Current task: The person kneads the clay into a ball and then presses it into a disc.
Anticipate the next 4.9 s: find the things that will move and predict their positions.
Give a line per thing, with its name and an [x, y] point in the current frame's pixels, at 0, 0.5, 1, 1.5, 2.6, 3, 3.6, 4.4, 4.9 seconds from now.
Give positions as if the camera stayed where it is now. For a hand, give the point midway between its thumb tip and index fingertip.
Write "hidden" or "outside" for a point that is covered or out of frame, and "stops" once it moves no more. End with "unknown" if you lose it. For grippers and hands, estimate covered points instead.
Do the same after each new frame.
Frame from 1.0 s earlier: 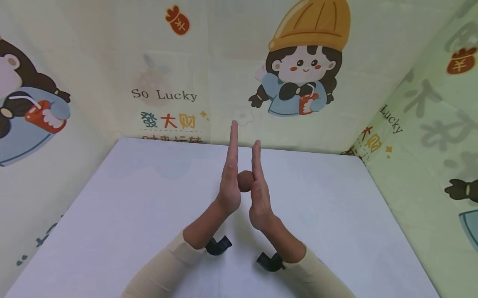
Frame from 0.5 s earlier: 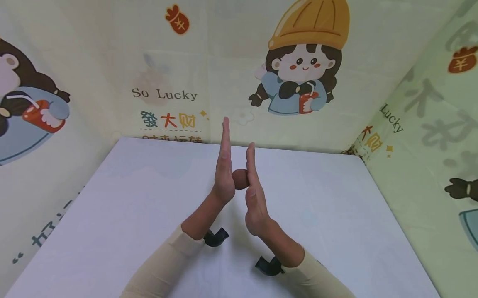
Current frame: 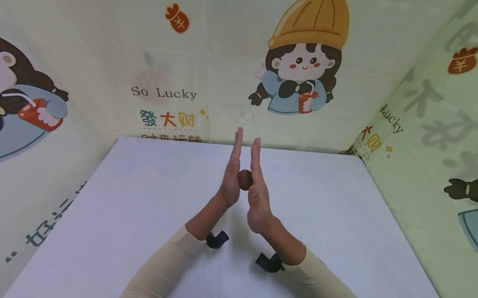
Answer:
brown clay ball: [245, 180] [251, 181] [257, 183] [257, 183] [243, 180] [241, 179] [248, 179] [259, 185] [258, 184]
left hand: [237, 143] [246, 152] [251, 160] [251, 160] [230, 136] [230, 137] [241, 148] [253, 163] [252, 161]
right hand: [254, 165] [264, 156] [273, 152] [273, 151] [255, 165] [252, 168] unknown

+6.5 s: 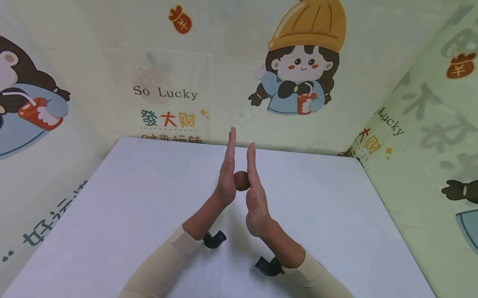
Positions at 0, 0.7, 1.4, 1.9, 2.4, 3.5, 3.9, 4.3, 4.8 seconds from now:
brown clay ball: [241, 180] [251, 182] [260, 183] [257, 182] [246, 177] [244, 174] [251, 179] [258, 181] [259, 182]
left hand: [232, 142] [245, 155] [254, 162] [251, 158] [239, 141] [236, 138] [244, 150] [253, 159] [253, 160]
right hand: [251, 169] [262, 158] [274, 149] [270, 151] [258, 155] [253, 161] [262, 157] [272, 150] [273, 148]

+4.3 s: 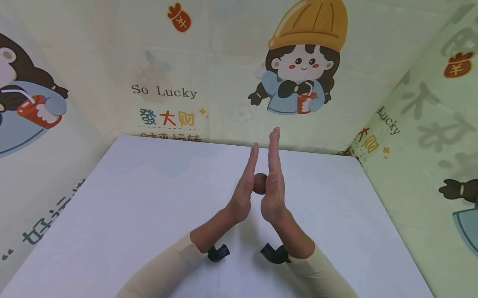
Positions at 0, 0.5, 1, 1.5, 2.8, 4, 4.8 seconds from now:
brown clay ball: [260, 183] [261, 184] [256, 183] [245, 178] [251, 179] [255, 182] [240, 176]
left hand: [255, 161] [255, 162] [250, 158] [236, 139] [246, 147] [250, 155] [228, 130]
right hand: [275, 152] [275, 150] [268, 156] [257, 159] [264, 159] [269, 155] [251, 163]

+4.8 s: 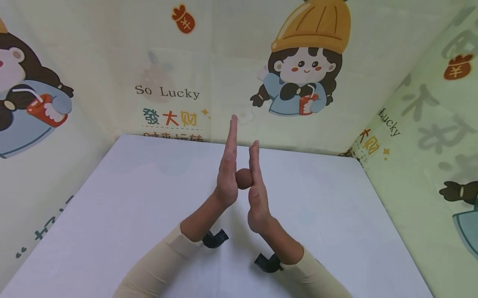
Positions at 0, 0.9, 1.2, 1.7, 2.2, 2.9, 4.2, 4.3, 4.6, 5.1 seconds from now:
brown clay ball: [243, 179] [245, 180] [248, 182] [256, 185] [258, 186] [253, 181] [245, 178] [246, 179] [249, 179] [257, 182]
left hand: [232, 133] [237, 142] [242, 148] [250, 158] [254, 162] [248, 151] [237, 141] [239, 142] [245, 148] [253, 157]
right hand: [254, 166] [255, 169] [257, 167] [269, 160] [273, 156] [266, 157] [253, 166] [254, 166] [259, 162] [271, 154]

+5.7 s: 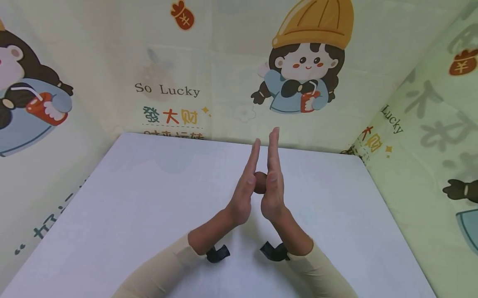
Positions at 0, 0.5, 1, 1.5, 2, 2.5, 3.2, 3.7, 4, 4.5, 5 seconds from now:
brown clay ball: [260, 182] [253, 180] [245, 177] [241, 173] [250, 176] [260, 185] [258, 187] [248, 185] [241, 182] [242, 178] [253, 182]
left hand: [255, 159] [246, 145] [234, 132] [229, 128] [245, 145] [256, 161] [253, 158] [238, 144] [229, 134] [233, 136] [249, 151]
right hand: [275, 151] [266, 159] [258, 165] [255, 165] [263, 157] [277, 153] [273, 159] [259, 166] [253, 171] [252, 166] [265, 159]

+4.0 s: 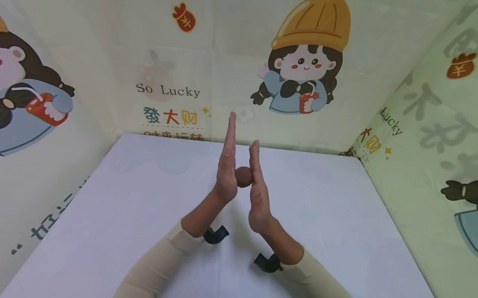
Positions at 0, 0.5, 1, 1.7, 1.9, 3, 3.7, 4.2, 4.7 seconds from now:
brown clay ball: [243, 176] [244, 173] [255, 176] [262, 182] [262, 182] [242, 170] [252, 175] [262, 177] [265, 179]
left hand: [231, 130] [234, 133] [250, 147] [258, 159] [257, 157] [230, 124] [247, 145] [257, 156] [260, 159]
right hand: [256, 165] [254, 160] [267, 153] [277, 151] [276, 151] unknown

